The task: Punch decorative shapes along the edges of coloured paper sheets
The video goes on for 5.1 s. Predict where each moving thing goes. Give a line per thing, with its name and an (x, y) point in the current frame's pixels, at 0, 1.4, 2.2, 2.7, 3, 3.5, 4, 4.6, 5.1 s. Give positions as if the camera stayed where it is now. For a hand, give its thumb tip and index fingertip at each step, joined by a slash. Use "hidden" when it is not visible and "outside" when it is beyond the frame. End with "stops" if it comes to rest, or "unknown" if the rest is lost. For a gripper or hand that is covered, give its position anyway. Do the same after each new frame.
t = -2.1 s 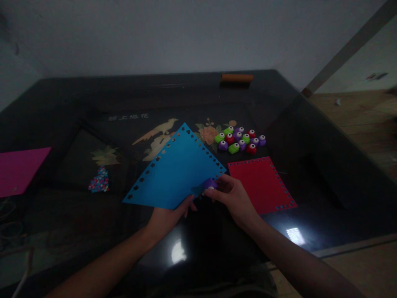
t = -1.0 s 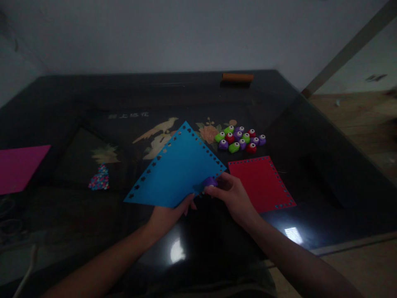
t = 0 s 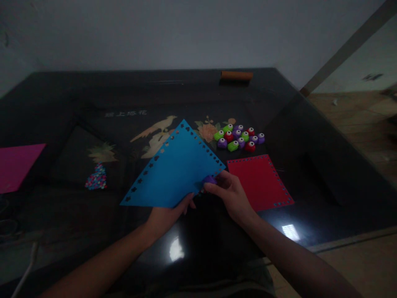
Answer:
blue paper sheet with punched edges: (177, 168) (175, 165) (170, 161) (164, 157) (173, 161) (196, 196) (209, 201) (189, 190) (193, 193)
purple craft punch: (210, 182) (206, 180) (203, 180) (192, 171) (205, 181) (201, 180) (203, 182) (220, 196) (220, 196)
left hand: (191, 194)/(190, 208) (189, 193)/(191, 201) (181, 183)/(185, 171) (173, 177)/(177, 164) (184, 186)/(192, 180) (197, 212)/(200, 192) (197, 216)/(200, 190) (199, 215)/(196, 192) (201, 219)/(201, 195)
right hand: (203, 186)/(204, 177) (201, 189)/(203, 176) (199, 193)/(202, 179) (213, 176)/(207, 175) (202, 189)/(205, 176) (205, 189)/(207, 181) (209, 190)/(208, 182) (223, 201)/(219, 193) (223, 201)/(218, 194)

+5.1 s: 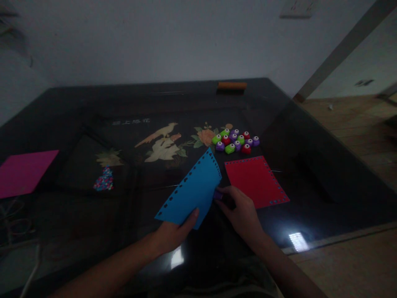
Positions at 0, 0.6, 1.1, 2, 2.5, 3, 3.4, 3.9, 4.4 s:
blue paper sheet with punched edges: (194, 191) (189, 188) (190, 183) (169, 167) (169, 157) (176, 162) (198, 168) (250, 164) (264, 183)
purple craft punch: (218, 195) (219, 194) (219, 194) (233, 184) (240, 127) (218, 128) stops
left hand: (201, 214)/(201, 193) (197, 209)/(197, 191) (199, 209)/(201, 192) (178, 188)/(184, 181) (168, 175)/(162, 160) (172, 174)/(174, 167) (188, 177)/(189, 172) (218, 168)/(216, 151) (239, 207)/(249, 193)
right hand: (221, 200)/(217, 193) (221, 198)/(217, 192) (219, 198)/(217, 191) (234, 188)/(233, 180) (235, 134)/(235, 125) (214, 127)/(214, 122) (226, 140)/(221, 146) (269, 157)/(267, 150) (273, 173)/(272, 163)

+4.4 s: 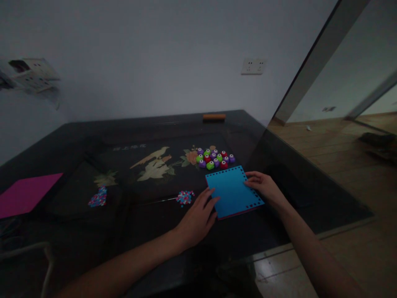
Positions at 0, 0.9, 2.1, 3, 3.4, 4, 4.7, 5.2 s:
left hand: (214, 214)/(222, 200) (213, 215)/(219, 200) (215, 220)/(227, 208) (223, 238)/(231, 221) (222, 238)/(231, 220) unknown
right hand: (244, 183)/(244, 176) (243, 184)/(243, 175) (245, 177)/(243, 173) (235, 171)/(235, 171) (236, 171)/(235, 171) (236, 171)/(235, 171) (233, 166)/(235, 170) (201, 198)/(194, 198)

